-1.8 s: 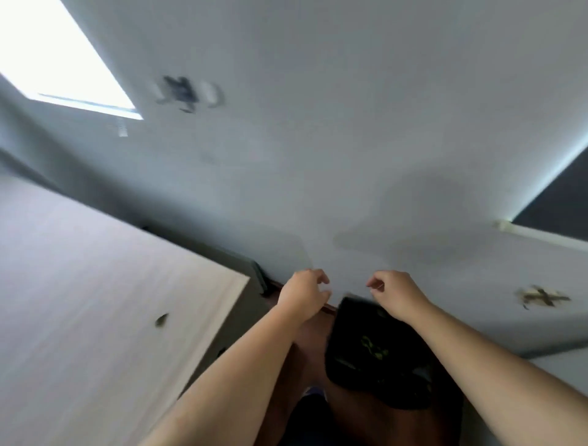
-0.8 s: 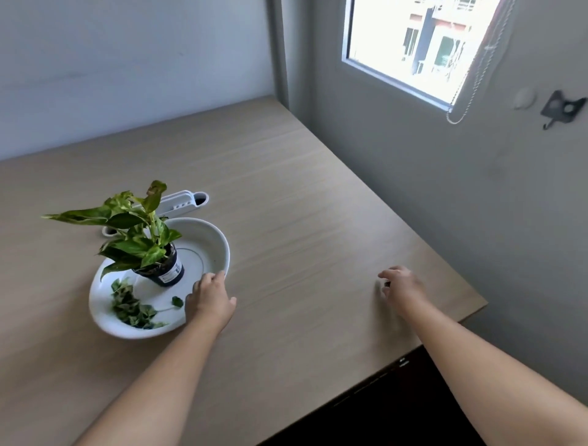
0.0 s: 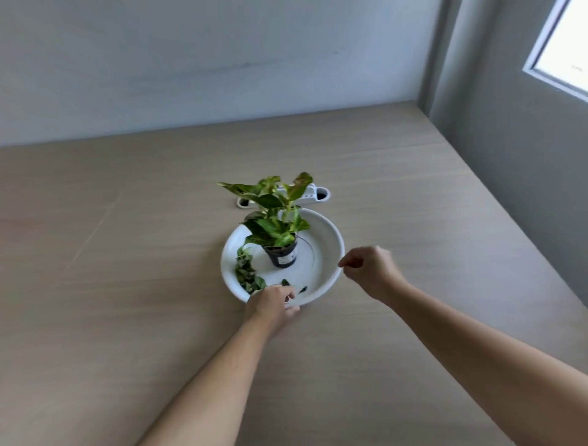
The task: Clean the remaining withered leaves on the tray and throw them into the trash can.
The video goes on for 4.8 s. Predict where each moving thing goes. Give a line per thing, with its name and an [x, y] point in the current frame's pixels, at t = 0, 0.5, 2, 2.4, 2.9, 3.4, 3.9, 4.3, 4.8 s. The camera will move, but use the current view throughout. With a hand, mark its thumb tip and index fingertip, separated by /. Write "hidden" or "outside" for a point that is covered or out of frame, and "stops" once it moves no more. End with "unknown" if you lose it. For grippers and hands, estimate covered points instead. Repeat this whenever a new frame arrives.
clump of withered green leaves: [244, 268] [244, 268] [244, 268] [266, 295] [252, 280] [343, 312] outside outside outside
clump of dark withered leaves: [255, 284] [255, 284] [255, 284] [283, 292] [281, 277] [399, 303] outside outside outside
left hand: [298, 305]/[293, 297] [256, 303]/[253, 291] [274, 299]/[267, 286] [263, 297]/[271, 296] [259, 283]/[259, 281] [345, 310]/[343, 306] outside outside outside
right hand: [350, 269]/[340, 267] [284, 286]/[289, 278] [309, 280]/[303, 283] [300, 298]/[296, 293] [301, 280]/[292, 282] [411, 308]/[403, 304] outside outside outside

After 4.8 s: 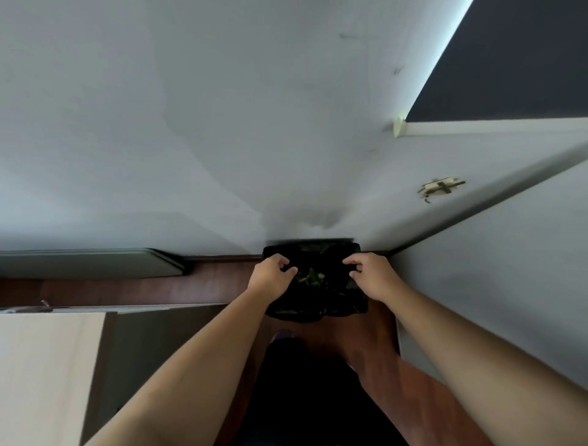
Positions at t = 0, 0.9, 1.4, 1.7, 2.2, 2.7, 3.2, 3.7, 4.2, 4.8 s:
small bunch of leaf scraps: outside outside outside outside outside outside outside [264, 322] [296, 322] [302, 296]
small bunch of leaf scraps: outside outside outside outside outside outside outside [315, 292] [340, 300] [319, 299]
left hand: [295, 265]/[286, 260] outside unknown
right hand: [352, 273]/[343, 263] outside outside outside outside outside outside [322, 292]/[315, 293] [346, 302]/[342, 302] [342, 272]/[337, 277]

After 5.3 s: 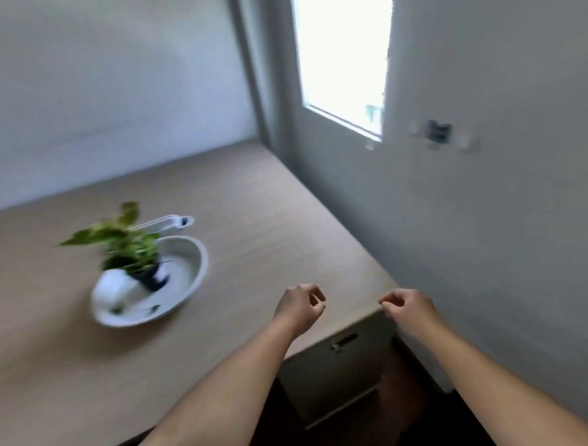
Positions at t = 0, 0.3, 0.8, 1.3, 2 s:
small green leaf piece: [117, 309] [117, 309] [117, 309] [157, 300] [223, 284]
left hand: [325, 304]/[325, 303] [165, 326]/[166, 326] [102, 300]/[110, 292] [107, 302]/[118, 306] [222, 291]/[224, 289]
right hand: [382, 306]/[377, 308] [239, 302]/[228, 306] [153, 304]/[153, 302] [157, 302]/[152, 308] [254, 279]/[248, 280]

